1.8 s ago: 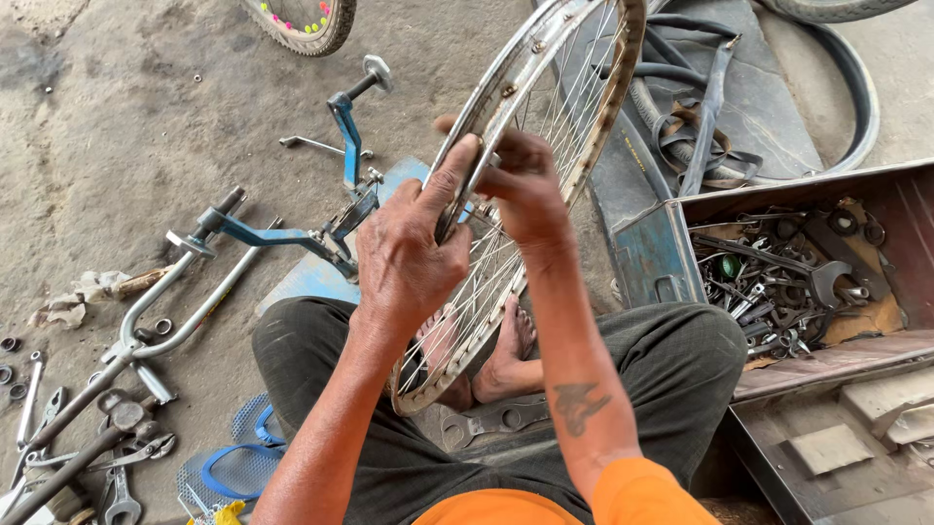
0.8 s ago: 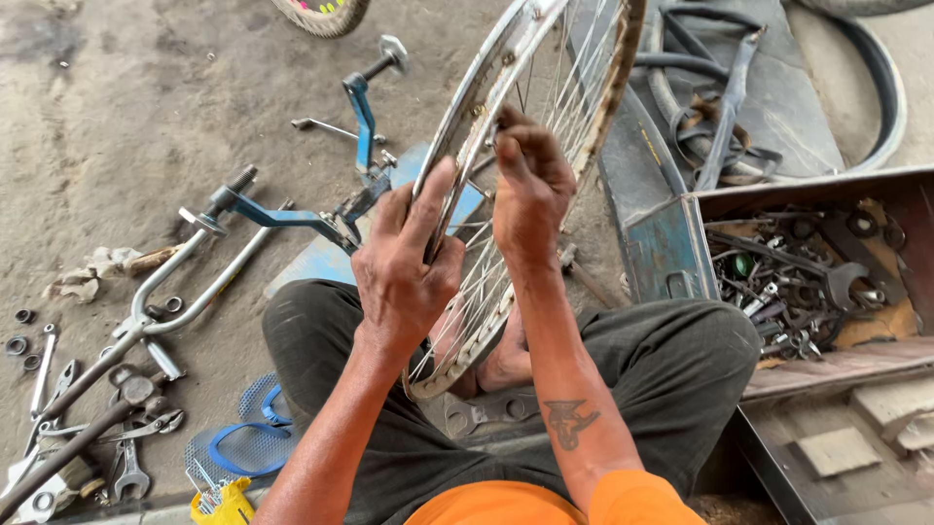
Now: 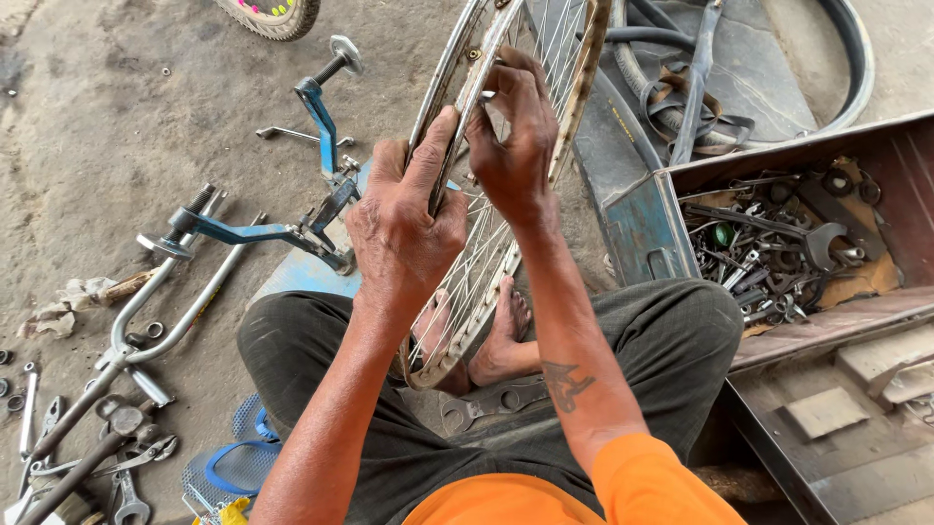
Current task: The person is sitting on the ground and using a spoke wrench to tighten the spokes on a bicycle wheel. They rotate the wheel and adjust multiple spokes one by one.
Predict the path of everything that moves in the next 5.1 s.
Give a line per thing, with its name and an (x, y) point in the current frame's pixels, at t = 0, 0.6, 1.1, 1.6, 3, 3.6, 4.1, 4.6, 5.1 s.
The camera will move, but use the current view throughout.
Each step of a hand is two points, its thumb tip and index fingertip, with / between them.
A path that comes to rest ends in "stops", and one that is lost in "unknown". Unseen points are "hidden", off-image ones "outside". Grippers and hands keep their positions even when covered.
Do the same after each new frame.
bare spoked bicycle wheel: (499, 168) (483, 165) (477, 165) (510, 165) (482, 178) (496, 166) (494, 169) (487, 167) (475, 187)
small metal spoke wrench: (486, 98) (440, 128) (417, 132) (486, 135) (451, 187) (473, 124) (466, 127) (466, 132) (472, 147)
left hand: (440, 193)/(441, 113) (413, 181)/(412, 97) (389, 184)/(388, 107) (446, 172)/(447, 96) (409, 249)/(400, 173) (445, 168)/(445, 84) (439, 163)/(442, 83) (436, 170)/(436, 89) (426, 249)/(411, 180)
right hand: (473, 90)/(480, 75) (456, 142)/(442, 114) (425, 150)/(425, 138) (456, 109)/(469, 90) (474, 196)/(472, 190) (477, 118)/(473, 108) (455, 130)/(453, 112) (462, 137)/(465, 84) (473, 163)/(473, 148)

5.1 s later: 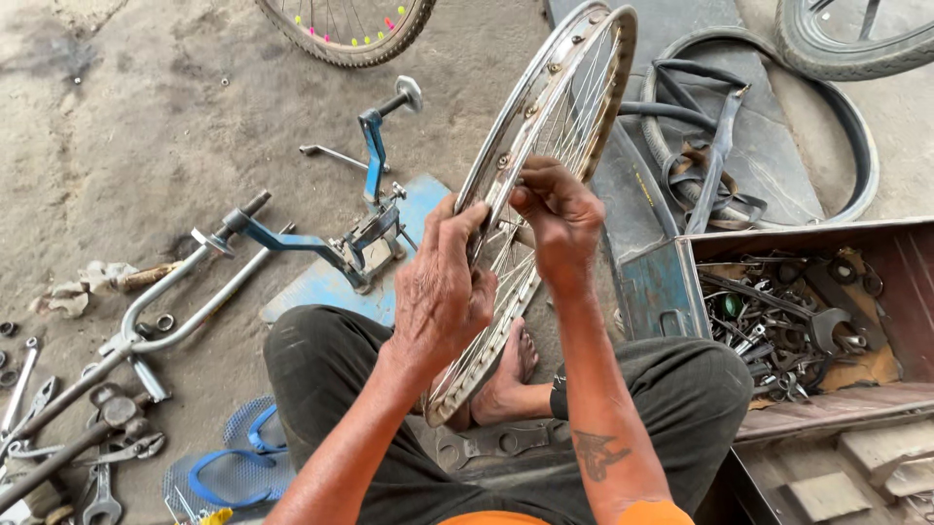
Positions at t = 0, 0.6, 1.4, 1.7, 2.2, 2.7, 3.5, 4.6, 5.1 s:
bare spoked bicycle wheel: (528, 216) (533, 214) (541, 194) (549, 193) (546, 192) (549, 193) (559, 191) (538, 209) (544, 204)
small metal spoke wrench: (521, 181) (514, 213) (518, 197) (521, 176) (519, 179) (521, 169) (576, 146) (526, 169) (535, 170)
left hand: (471, 267)/(472, 202) (469, 274)/(464, 195) (480, 240)/(498, 161) (481, 230)/(502, 155) (472, 233)/(497, 157) (475, 231)/(501, 152) (481, 271)/(499, 195) (489, 215)/(509, 134) (502, 206)/(525, 128)
right hand: (519, 196)/(522, 182) (510, 228)/(516, 224) (521, 193)/(517, 184) (530, 183)/(523, 167) (510, 183)/(499, 158) (504, 179)/(520, 154) (589, 155)/(586, 156) (528, 171)/(524, 156) (520, 166)/(533, 132)

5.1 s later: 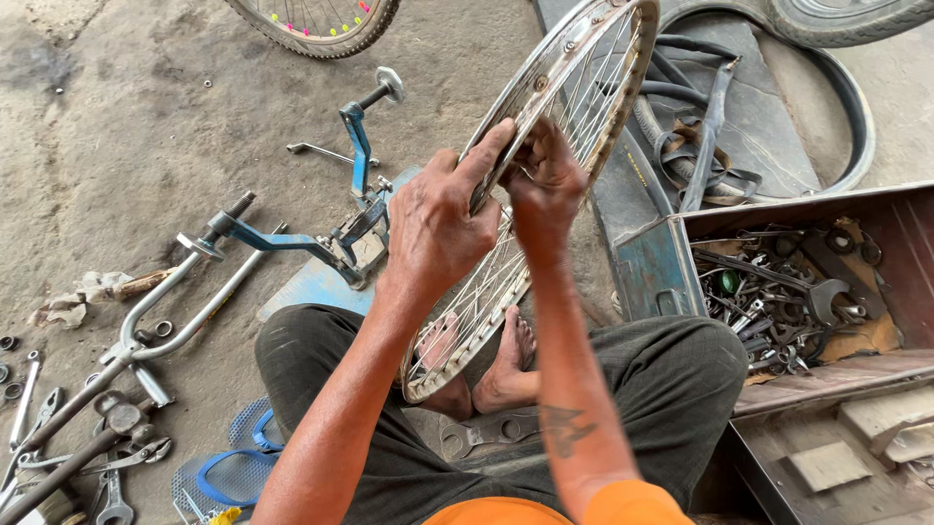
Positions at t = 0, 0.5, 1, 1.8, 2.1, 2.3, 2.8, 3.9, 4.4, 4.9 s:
bare spoked bicycle wheel: (527, 195) (530, 195) (516, 195) (531, 193) (517, 201) (516, 198) (505, 203) (516, 207) (518, 206) (523, 210)
small metal spoke wrench: (518, 160) (535, 148) (487, 180) (504, 173) (554, 144) (517, 199) (489, 166) hidden hidden hidden
left hand: (485, 199)/(502, 118) (475, 233)/(479, 156) (455, 230)/(461, 153) (444, 280)/(450, 211) (469, 242)/(470, 163) (483, 224)/(486, 138) (458, 225)/(463, 135) (478, 212)/(481, 134) (488, 231)/(496, 150) (497, 224)/(446, 133)
right hand: (502, 157)/(514, 122) (523, 152)/(542, 111) (497, 191)/(487, 158) (507, 192)/(493, 150) (543, 155)/(542, 123) (517, 205)/(523, 159) (488, 175)/(490, 146) (498, 184)/(505, 164) (501, 170)/(501, 139) (504, 180)/(520, 140)

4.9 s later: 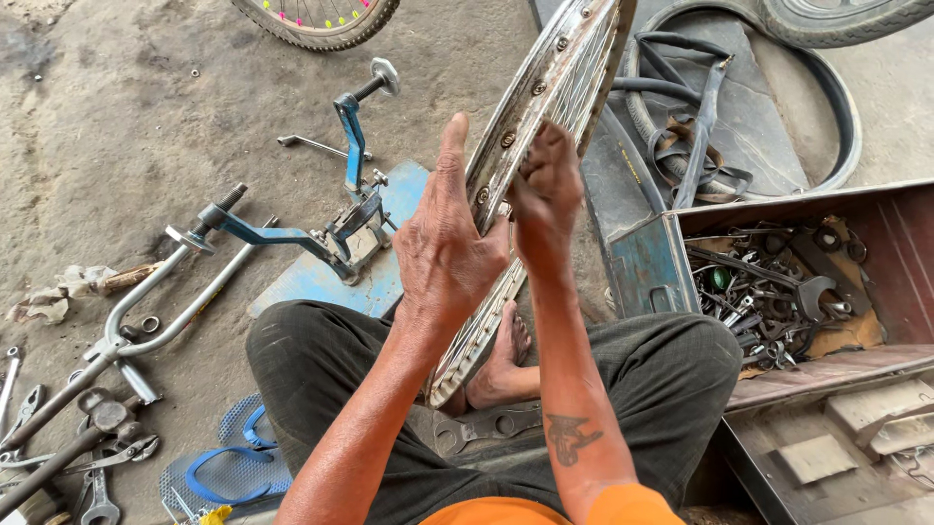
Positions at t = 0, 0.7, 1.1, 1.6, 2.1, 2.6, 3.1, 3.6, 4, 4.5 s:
bare spoked bicycle wheel: (525, 195) (538, 191) (541, 187) (546, 190) (528, 191) (526, 192) (525, 193) (528, 193) (544, 191) (541, 187)
left hand: (497, 210)/(449, 115) (510, 209)/(466, 112) (525, 212)/(488, 115) (534, 222)/(482, 127) (504, 235)/(456, 145) (498, 236)/(451, 144) (495, 230)/(439, 137) (497, 223)/(453, 133) (483, 279)/(497, 201) (505, 235)/(527, 136)
right hand: (504, 166)/(521, 126) (518, 168)/(532, 146) (520, 165)/(547, 131) (540, 173)/(546, 147) (517, 200)/(520, 159) (490, 173)/(498, 134) (512, 191)/(511, 155) (517, 185)/(531, 165) (563, 176)/(574, 163) (540, 171)/(545, 158)

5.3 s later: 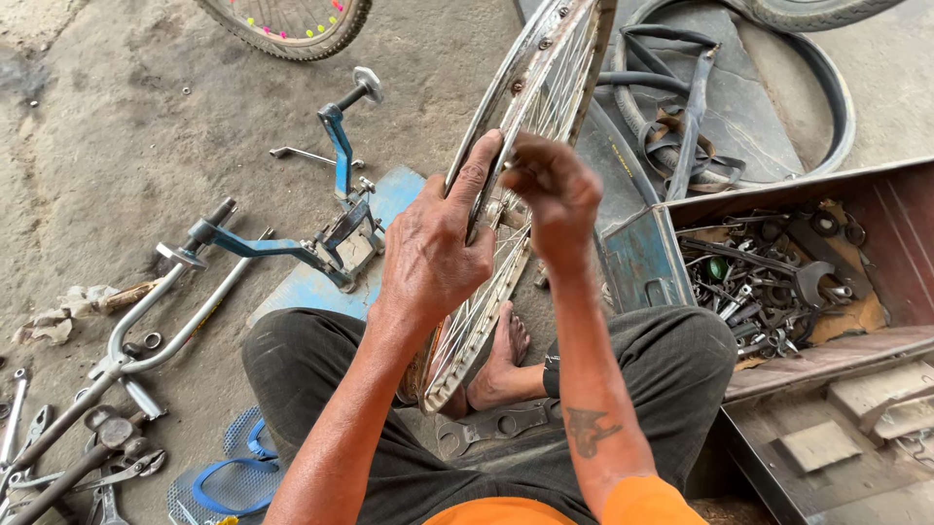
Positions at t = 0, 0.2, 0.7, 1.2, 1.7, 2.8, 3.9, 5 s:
bare spoked bicycle wheel: (508, 193) (510, 191) (512, 194) (507, 199) (487, 208) (497, 205) (505, 193) (514, 192)
small metal spoke wrench: (509, 162) (515, 146) (515, 150) (498, 205) hidden hidden (498, 179) (525, 135)
left hand: (476, 227)/(487, 128) (474, 229)/(487, 130) (474, 222)/(474, 124) (470, 244)/(468, 155) (481, 222)/(475, 132) (460, 219)/(461, 133) (464, 241)/(469, 143) (453, 247)/(439, 147)
right hand: (512, 160)/(513, 149) (516, 150)/(508, 143) (528, 144)/(522, 136) (486, 196)/(489, 189) (496, 171)/(496, 159) (467, 167)/(474, 131) (496, 194)/(498, 193) (532, 154)/(533, 148)

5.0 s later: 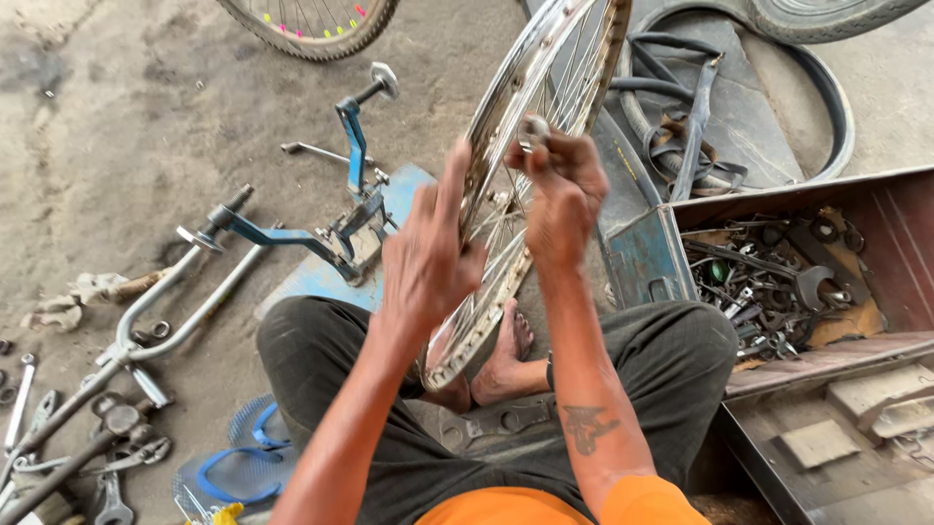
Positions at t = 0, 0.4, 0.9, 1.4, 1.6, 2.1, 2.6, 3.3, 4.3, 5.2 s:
small metal spoke wrench: (533, 133) (506, 201) (511, 156) (531, 126) (523, 191) (534, 152) (499, 151) (511, 185) (513, 153) (500, 143)
left hand: (463, 237)/(453, 138) (485, 231)/(485, 159) (486, 197)/(493, 127) (462, 231)/(466, 132) (469, 255)/(478, 180) (494, 219)/(507, 126) (472, 205)/(479, 121) (487, 216)/(485, 146) (484, 203)/(484, 126) (471, 196)/(477, 120)
right hand: (539, 151)/(541, 145) (502, 211)/(506, 201) (516, 156)/(513, 150) (534, 142)/(531, 136) (523, 201)/(527, 201) (540, 150)/(536, 139) (491, 163)/(496, 157) (504, 197)/(511, 192) (510, 164)/(517, 152) (496, 147)/(501, 130)

